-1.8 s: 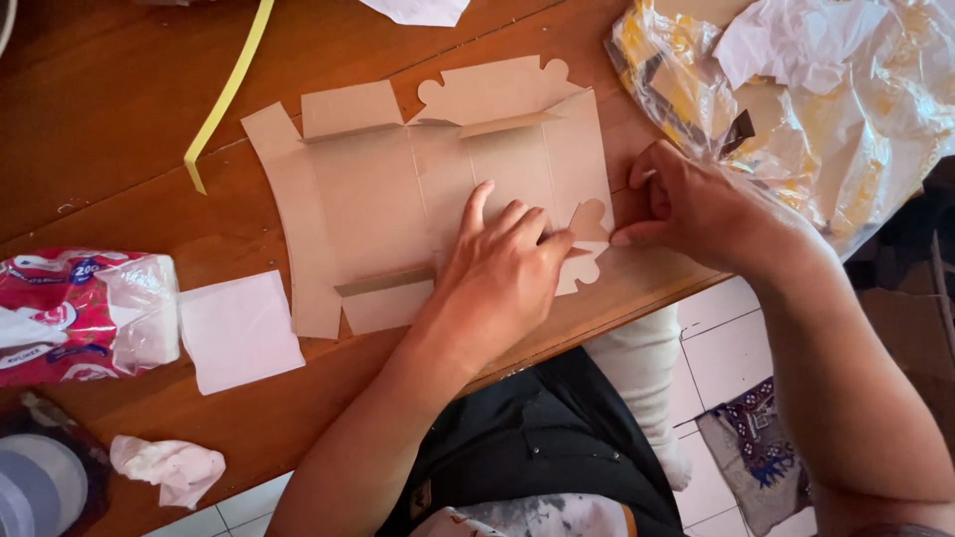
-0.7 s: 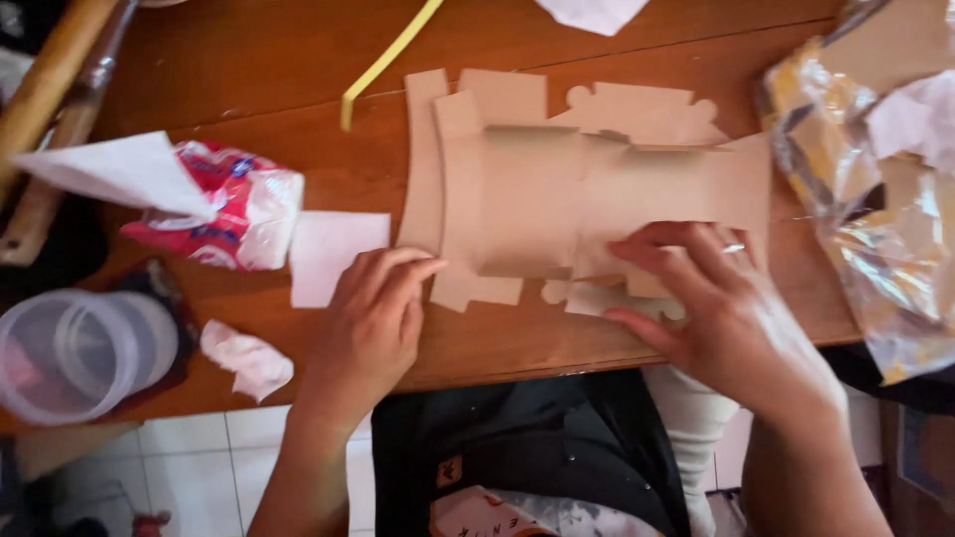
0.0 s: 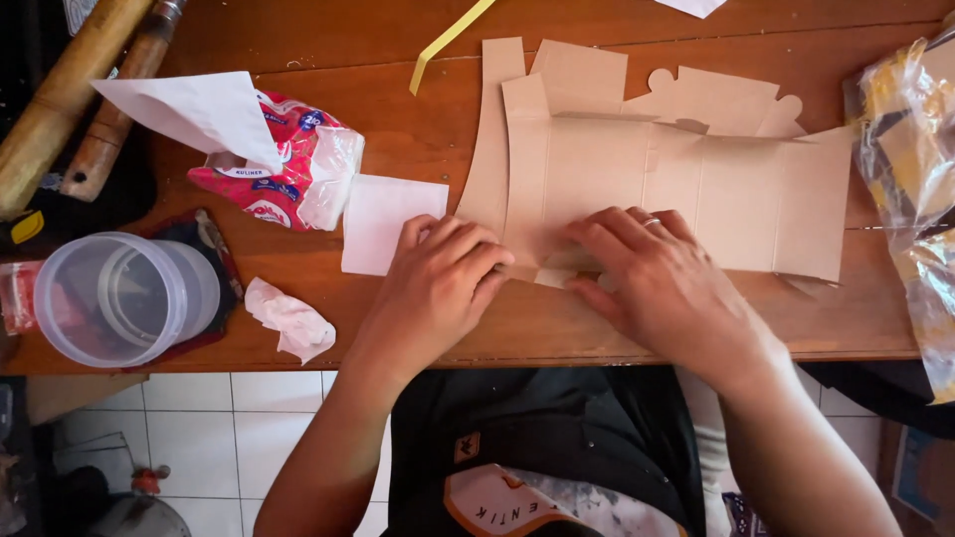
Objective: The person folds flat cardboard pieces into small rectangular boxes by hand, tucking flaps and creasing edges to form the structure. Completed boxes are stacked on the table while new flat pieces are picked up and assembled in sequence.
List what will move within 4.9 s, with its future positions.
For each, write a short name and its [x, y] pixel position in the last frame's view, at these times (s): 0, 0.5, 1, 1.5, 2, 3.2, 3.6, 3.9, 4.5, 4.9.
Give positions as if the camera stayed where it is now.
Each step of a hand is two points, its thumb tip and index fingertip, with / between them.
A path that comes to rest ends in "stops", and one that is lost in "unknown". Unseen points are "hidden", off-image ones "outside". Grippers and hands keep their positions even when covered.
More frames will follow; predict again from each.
brown cardboard box blank: [671, 194] [674, 195] [673, 191] [677, 200] [675, 196] [654, 187] [619, 191] [621, 197] [635, 175] [635, 176]
left hand: [504, 267]/[506, 267] [513, 266]/[476, 221] [494, 200]/[494, 161] [528, 151]/[535, 120] [553, 172]/[549, 124] [536, 278]/[555, 278] [534, 314]/[566, 304] [542, 339]/[581, 330] [566, 281]/[546, 251] [612, 344]/[620, 293]
right hand: [574, 285]/[571, 235] [546, 263]/[542, 210] [534, 266]/[528, 236] [540, 265]/[537, 246] [539, 269]/[546, 251] [708, 334]/[691, 330] [714, 339]/[675, 315] [704, 328]/[694, 316] [671, 294]/[698, 258] [633, 311]/[631, 295]

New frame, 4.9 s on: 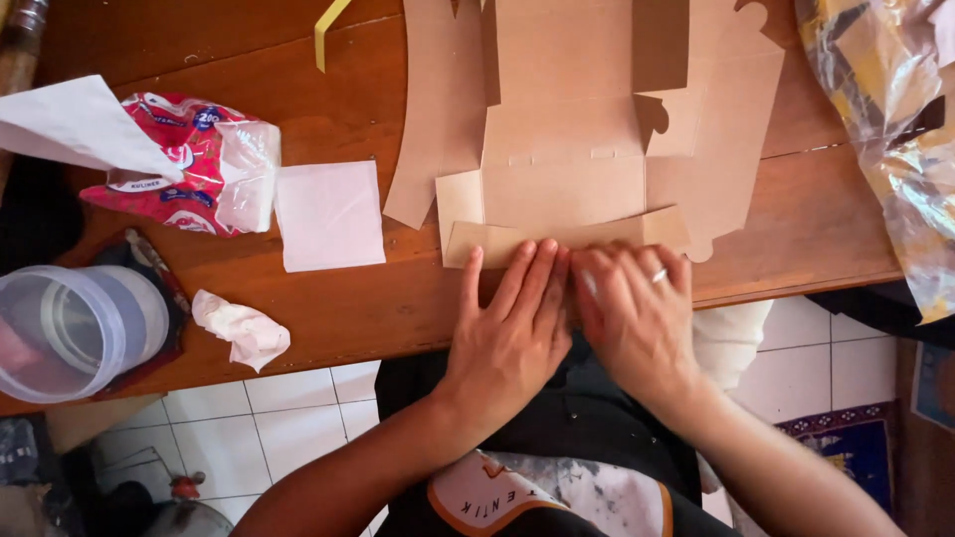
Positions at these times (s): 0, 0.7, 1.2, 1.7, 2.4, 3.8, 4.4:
brown cardboard box blank: [564, 127] [555, 139] [547, 177] [542, 172] [558, 119] [544, 110] [540, 151]
left hand: [565, 310]/[565, 256] [461, 301]/[470, 239] [385, 275]/[477, 232] [430, 230]/[472, 213] [486, 212]/[459, 192] [461, 232]/[427, 176] [370, 200]/[405, 198]
right hand: [582, 273]/[578, 256] [650, 284]/[698, 229] [680, 317]/[694, 335] [709, 255]/[625, 205] [631, 181]/[692, 222] [645, 194]/[723, 94] [737, 195]/[694, 190]

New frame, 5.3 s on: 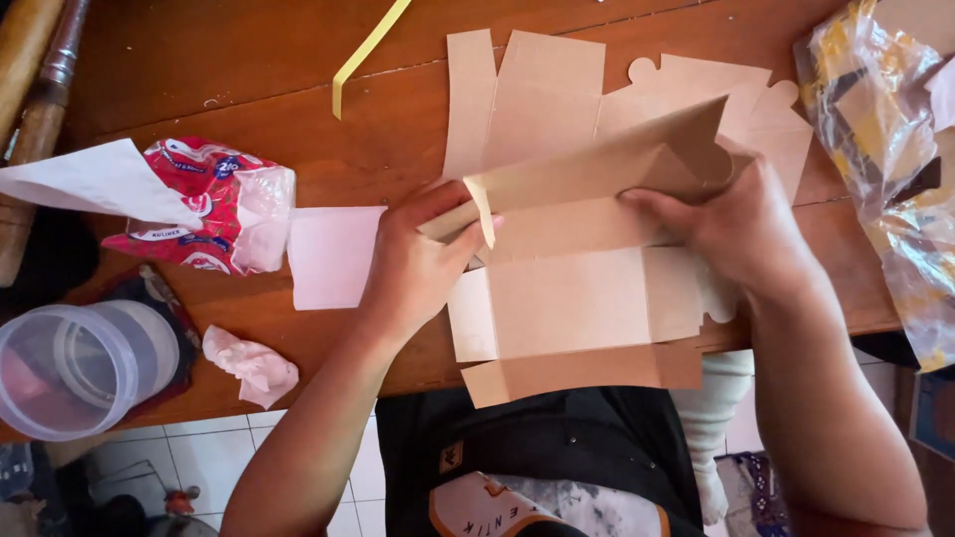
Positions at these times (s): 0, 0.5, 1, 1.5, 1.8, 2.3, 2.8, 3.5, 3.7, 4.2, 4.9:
brown cardboard box blank: [575, 231] [577, 293] [573, 248] [591, 245] [596, 273] [588, 286] [598, 282] [525, 150] [538, 152] [561, 178] [517, 147]
left hand: [496, 221]/[476, 242] [461, 260]/[500, 230] [505, 227]/[450, 135] [486, 158]/[475, 112] [484, 171]/[504, 172] [560, 211]/[565, 162] [538, 238]/[529, 171] [683, 220]/[654, 141] [637, 194]/[633, 178] [659, 166]/[642, 164] [618, 162]/[620, 154]
right hand: [626, 197]/[661, 176] [668, 228]/[622, 213] [671, 167]/[702, 128] [628, 117]/[658, 72] [621, 127]/[620, 134] [630, 203]/[572, 156] [639, 182]/[618, 123] [698, 84]/[684, 86] [706, 76]/[696, 83] [736, 145]/[723, 110] [645, 126]/[667, 83]

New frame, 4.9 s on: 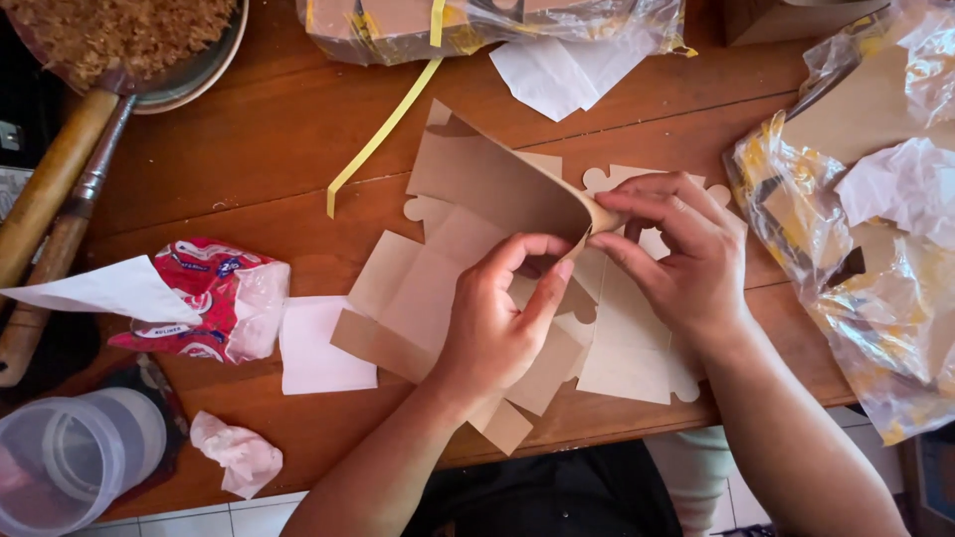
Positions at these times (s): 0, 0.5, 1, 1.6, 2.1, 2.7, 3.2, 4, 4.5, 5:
brown cardboard box blank: [477, 254] [482, 261] [476, 261] [468, 269] [510, 274] [509, 262] [510, 263] [442, 201] [435, 306] [461, 290]
left hand: [564, 267]/[568, 257] [572, 276]/[569, 261] [563, 270]/[570, 240] [549, 267]/[544, 239] [548, 267]/[534, 264] [558, 277]/[564, 258] [569, 287]/[532, 307] [560, 293]/[577, 289] [503, 280]/[546, 243] [505, 279]/[508, 264]
right hand: [589, 232]/[603, 199] [601, 242]/[620, 205] [595, 237]/[616, 214] [595, 261]/[588, 214] [598, 308]/[603, 280] [590, 254]/[611, 242] [597, 236]/[602, 229] [643, 323]/[633, 177] [617, 293]/[602, 306] [625, 311]/[667, 330]

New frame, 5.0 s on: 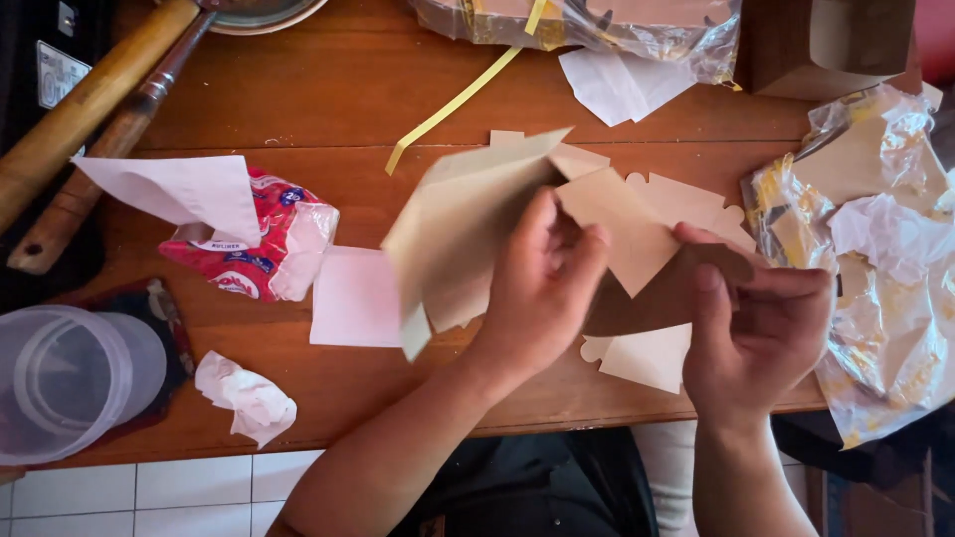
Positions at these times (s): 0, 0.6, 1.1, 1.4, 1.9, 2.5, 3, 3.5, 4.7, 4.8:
brown cardboard box blank: [552, 239] [579, 183] [569, 203] [567, 221] [570, 210] [628, 175] [688, 168] [624, 190] [668, 213] [665, 238]
left hand: [601, 230]/[602, 219] [626, 244]/[618, 227] [627, 246]/[610, 234] [628, 245]/[638, 243] [625, 240]/[623, 237] [641, 249]/[643, 236] [636, 255]/[637, 231] [633, 252]/[625, 262] [687, 304]/[696, 285] [647, 281]/[657, 247]
right hand: [709, 268]/[748, 284] [664, 269]/[673, 280] [646, 258]/[671, 269] [660, 259]/[687, 263] [686, 266]/[681, 255] [681, 279]/[660, 258] [690, 236]/[738, 218] [675, 261]/[651, 257] [734, 226]/[763, 230] [742, 235]/[757, 249]

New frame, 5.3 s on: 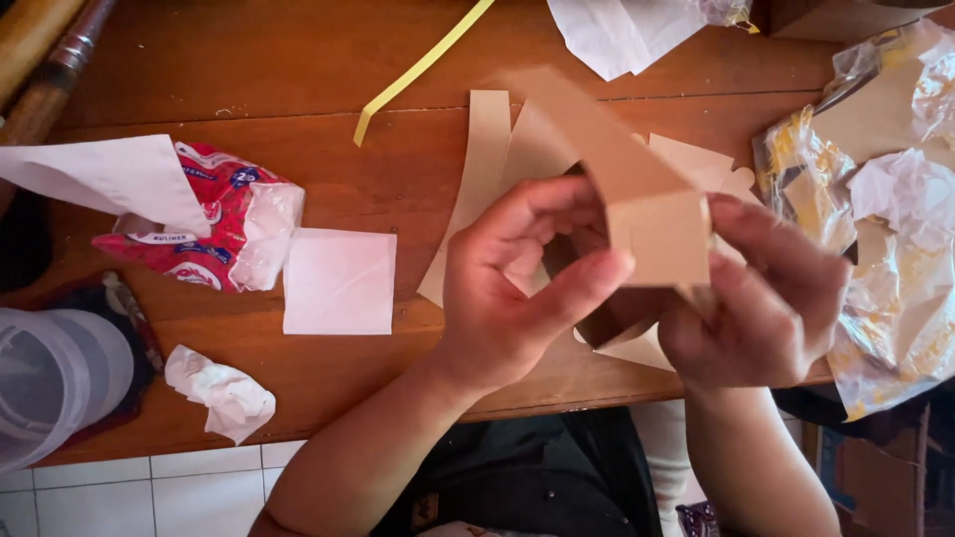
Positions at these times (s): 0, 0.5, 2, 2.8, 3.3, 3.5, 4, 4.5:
brown cardboard box blank: [634, 216] [644, 206] [561, 225] [543, 212] [528, 207] [537, 203] [534, 170] [520, 167]
left hand: [621, 266]/[615, 197] [653, 271]/[647, 252] [673, 282]/[669, 255] [632, 256]/[633, 217] [622, 245]/[627, 206] [635, 253]/[632, 211] [626, 241]/[642, 185] [613, 251]/[635, 225]
right hand: [688, 252]/[722, 255] [779, 270]/[802, 254] [706, 254]/[731, 245] [686, 233]/[688, 239] [702, 219]/[681, 230] [709, 211]/[696, 231] [649, 231]/[654, 238] [639, 260]/[656, 253]

